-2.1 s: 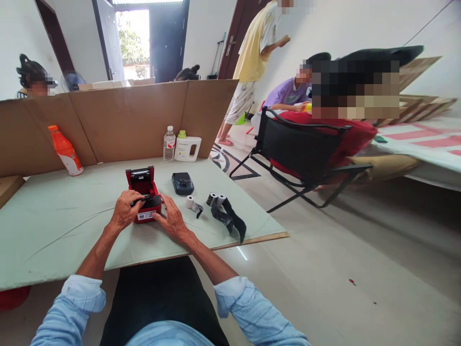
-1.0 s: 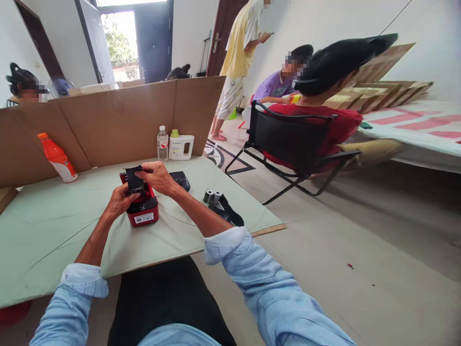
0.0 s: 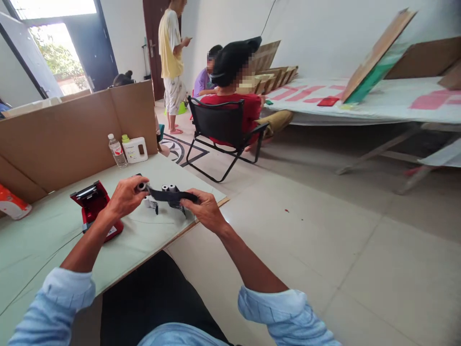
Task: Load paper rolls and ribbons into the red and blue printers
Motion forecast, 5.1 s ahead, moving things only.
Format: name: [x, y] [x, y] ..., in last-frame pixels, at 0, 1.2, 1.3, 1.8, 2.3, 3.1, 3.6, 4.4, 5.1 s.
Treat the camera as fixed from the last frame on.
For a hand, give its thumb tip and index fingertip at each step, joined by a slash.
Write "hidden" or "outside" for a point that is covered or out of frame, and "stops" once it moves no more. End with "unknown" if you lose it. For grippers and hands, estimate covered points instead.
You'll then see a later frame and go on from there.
white roll with long black ribbon: [145, 188] [173, 191] [172, 191] [171, 192] [166, 190] [166, 198] stops
paper roll with black ribbon: [165, 190] hidden hidden [164, 189] [160, 192] [157, 193] [115, 215] [87, 204] [103, 217]
left hand: [146, 193]/[151, 185] [168, 189]/[178, 184] [166, 190]/[176, 185] [161, 195]/[168, 184] [156, 196]/[162, 188] [155, 197]/[164, 191] [120, 217]/[123, 210] [87, 207]/[91, 201] [100, 221]/[104, 217]
right hand: [180, 200]/[180, 202] [186, 208]/[185, 205] [186, 207]/[184, 205] [182, 208]/[183, 200] [183, 208]/[183, 199] [172, 213]/[174, 194] [131, 211]/[131, 211] [93, 201]/[92, 203] [111, 215]/[104, 217]

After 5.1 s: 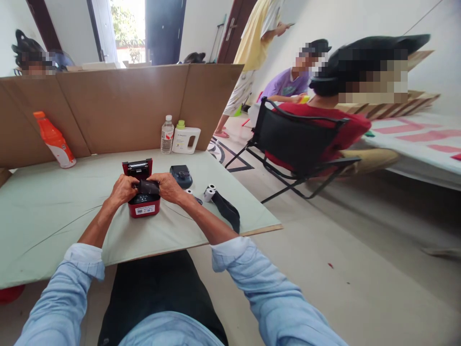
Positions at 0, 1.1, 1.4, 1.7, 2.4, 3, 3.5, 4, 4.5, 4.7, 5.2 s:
paper roll with black ribbon: [146, 187] [146, 185] [145, 193] [143, 201] [142, 197] [142, 197] [142, 198] [143, 197] [141, 197] [141, 199] hidden
left hand: [138, 190]/[141, 187] [139, 191]/[140, 192] [125, 180]/[130, 177] [124, 175]/[125, 160] [133, 210]/[133, 188] [127, 188]/[130, 175] [128, 179]/[131, 173] [129, 182]/[131, 173] [130, 184]/[132, 175] [131, 195]/[133, 180] [136, 211]/[134, 188]
right hand: [152, 188]/[145, 189] [152, 185]/[143, 185] [150, 191]/[142, 190] [152, 201]/[142, 198] [146, 207]/[147, 187] [152, 196]/[150, 170] [149, 198]/[144, 184] [148, 207]/[142, 190] [148, 202]/[142, 200] [149, 206]/[141, 203] [146, 210]/[147, 184]

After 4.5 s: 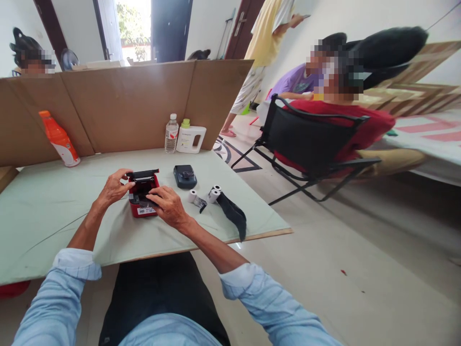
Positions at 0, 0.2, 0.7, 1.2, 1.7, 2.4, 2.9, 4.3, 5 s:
red printer with black lid: [144, 195] [144, 194] [144, 193] [145, 194] [129, 192] [93, 196] [91, 201] [93, 196] [93, 196]
small dark blue printer: [185, 176] [185, 176] [185, 176] [185, 176] [185, 176] [185, 176] [185, 176] [186, 170] [152, 195]
left hand: [133, 184]/[135, 174] [134, 194]/[136, 179] [139, 210]/[136, 187] [135, 208]/[135, 188] [126, 210]/[118, 186] [97, 213]/[77, 193] [94, 210]/[73, 196] [183, 182]/[179, 172] [149, 207]/[146, 191]
right hand: [151, 202]/[144, 200] [151, 205]/[143, 203] [148, 210]/[149, 184] [154, 209]/[152, 183] [136, 212]/[139, 184] [103, 215]/[106, 192] [119, 220]/[116, 206] [181, 167]/[185, 171] [154, 195]/[153, 194]

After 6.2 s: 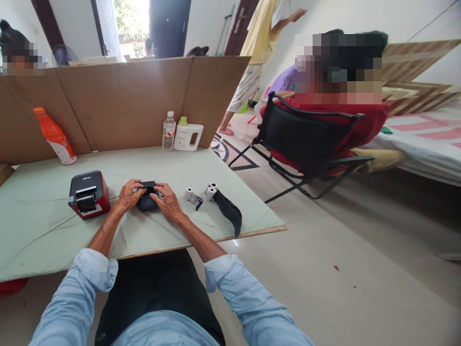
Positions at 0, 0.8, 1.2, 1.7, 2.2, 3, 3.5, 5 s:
left hand: [144, 189]/[146, 189] [145, 209]/[140, 193] [146, 210]/[140, 193] [147, 212]/[141, 192] [143, 209]/[138, 192] [136, 193]/[134, 191] [136, 192]/[133, 189] [137, 194]/[136, 187]
right hand: [151, 195]/[149, 189] [154, 197]/[151, 188] [154, 198]/[151, 187] [153, 198]/[151, 187] [145, 203]/[150, 186] stops

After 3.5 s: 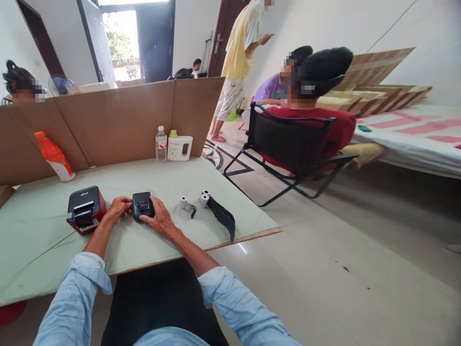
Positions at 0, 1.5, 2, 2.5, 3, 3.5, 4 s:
left hand: [134, 204]/[131, 202] [134, 206]/[133, 200] [136, 205]/[136, 200] [135, 205]/[135, 199] [135, 203]/[136, 193] [138, 190]/[133, 194] [136, 208]/[140, 198]
right hand: [141, 217]/[147, 195] [142, 219]/[149, 195] [141, 218]/[150, 195] [142, 218]/[150, 195] [142, 218]/[150, 195] [143, 214]/[149, 196] [146, 204]/[145, 198]

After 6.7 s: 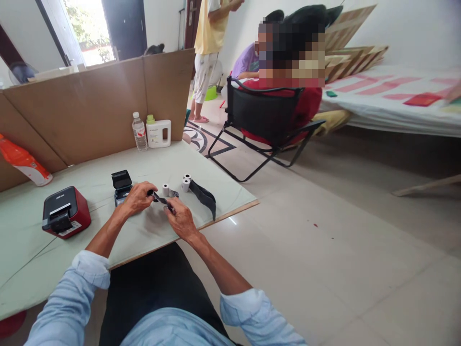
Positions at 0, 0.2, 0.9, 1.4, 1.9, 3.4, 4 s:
small white roll with short dark tail: [166, 190] [166, 190] [164, 188] [165, 190] [132, 174] [119, 191] [122, 193]
thin dark ribbon roll: [158, 198] [166, 202] [169, 198] [170, 198] [163, 196] [174, 200] [174, 200]
left hand: [151, 197]/[159, 193] [156, 197]/[164, 192] [162, 186]/[165, 182] [165, 188]/[169, 184] [131, 176]/[135, 171] [116, 196]/[115, 191] [120, 197]/[124, 192]
right hand: [165, 208]/[161, 205] [169, 210]/[167, 206] [173, 193]/[173, 194] [175, 192]/[172, 196] [162, 198]/[160, 194] [135, 195]/[129, 181] [129, 192]/[124, 193]

